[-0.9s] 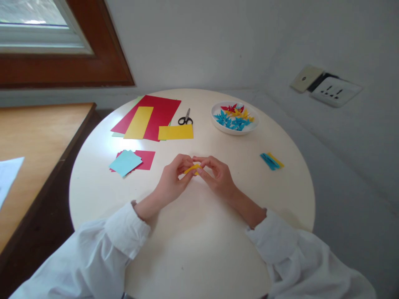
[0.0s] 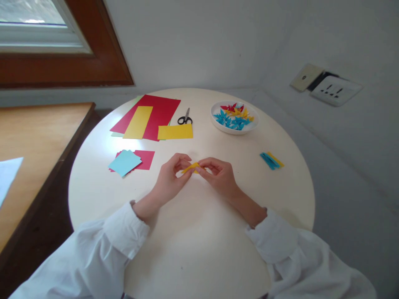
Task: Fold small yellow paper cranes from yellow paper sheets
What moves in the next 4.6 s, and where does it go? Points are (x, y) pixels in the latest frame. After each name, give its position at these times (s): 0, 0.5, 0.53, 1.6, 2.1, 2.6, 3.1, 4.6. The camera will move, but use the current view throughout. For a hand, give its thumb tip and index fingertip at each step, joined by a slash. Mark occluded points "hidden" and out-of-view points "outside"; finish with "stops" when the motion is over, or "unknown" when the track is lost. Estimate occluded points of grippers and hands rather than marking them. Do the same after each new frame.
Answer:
yellow origami paper crane: (193, 167) (194, 168) (194, 168) (193, 168) (193, 167) (194, 167) (195, 170) (200, 161)
left hand: (195, 169)/(190, 163) (196, 167)/(193, 169) (196, 167)/(193, 169) (195, 163)/(191, 170) (193, 163)/(190, 169) (193, 163)/(192, 169) stops
right hand: (195, 169)/(198, 169) (195, 169)/(196, 169) (194, 169)/(196, 169) (194, 168)/(198, 165) (194, 169)/(197, 173) (193, 170)/(194, 173) (191, 171)/(193, 175) (194, 167)/(197, 158)

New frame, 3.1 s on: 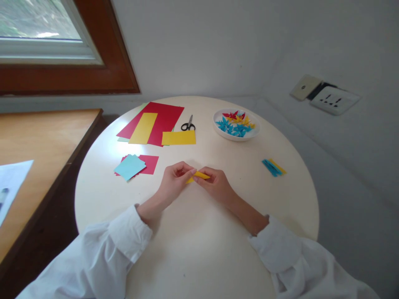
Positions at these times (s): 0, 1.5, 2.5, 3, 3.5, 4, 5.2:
yellow origami paper crane: (198, 175) (202, 167) (196, 169) (197, 167) (197, 167) (199, 169) (200, 169)
left hand: (197, 169)/(194, 175) (198, 172)/(195, 178) (194, 170)/(194, 174) (198, 171)/(195, 159) (196, 169)/(194, 166) (196, 172)/(197, 170) (195, 173)/(195, 174)
right hand: (194, 177)/(196, 181) (197, 172)/(199, 164) (201, 171)/(201, 157) (200, 171)/(199, 163) (199, 173)/(198, 164) (200, 174)/(199, 167) (199, 172)/(200, 169)

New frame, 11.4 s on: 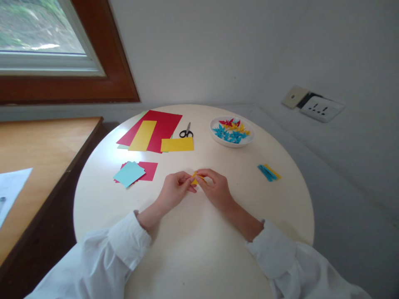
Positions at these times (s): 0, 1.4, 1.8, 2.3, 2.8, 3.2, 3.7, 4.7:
left hand: (198, 177)/(195, 184) (194, 177)/(193, 173) (192, 176)/(191, 175) (193, 175)/(193, 175) (192, 175)/(192, 173) (192, 175)/(190, 175) (192, 176)/(189, 177) (191, 176)/(193, 173)

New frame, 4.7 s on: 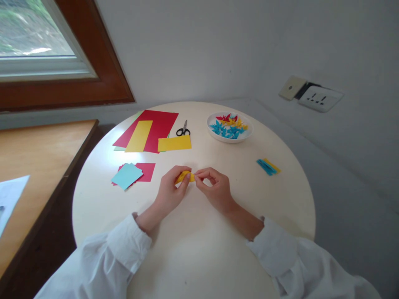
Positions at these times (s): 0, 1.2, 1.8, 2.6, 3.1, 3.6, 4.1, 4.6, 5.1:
right hand: (196, 178)/(196, 181) (195, 174)/(196, 170) (196, 174)/(193, 170) (197, 174)/(193, 172) (197, 174)/(193, 173) (197, 173)/(196, 169) (199, 171)/(198, 164) (195, 174)/(194, 165) (197, 173)/(195, 166)

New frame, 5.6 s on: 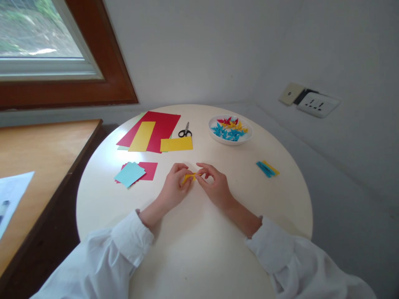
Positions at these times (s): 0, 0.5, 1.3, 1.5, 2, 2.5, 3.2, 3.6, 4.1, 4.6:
yellow origami paper crane: (190, 177) (195, 184) (193, 173) (194, 173) (194, 173) (192, 169) (194, 171) (195, 170) (196, 173) (195, 180)
left hand: (190, 179)/(195, 178) (197, 179)/(198, 182) (194, 173)/(195, 176) (194, 173)/(195, 174) (192, 174)/(190, 173) (191, 171)/(188, 173) (191, 172)/(189, 173) (188, 169)/(186, 168) (191, 171)/(188, 173) (194, 175)/(190, 177)
right hand: (198, 175)/(195, 165) (197, 177)/(193, 168) (203, 167)/(202, 160) (197, 174)/(196, 165) (200, 170)/(200, 163) (194, 176)/(199, 172) (197, 175)/(198, 177) (198, 174)/(199, 176) (201, 172)/(199, 165) (195, 178)/(197, 179)

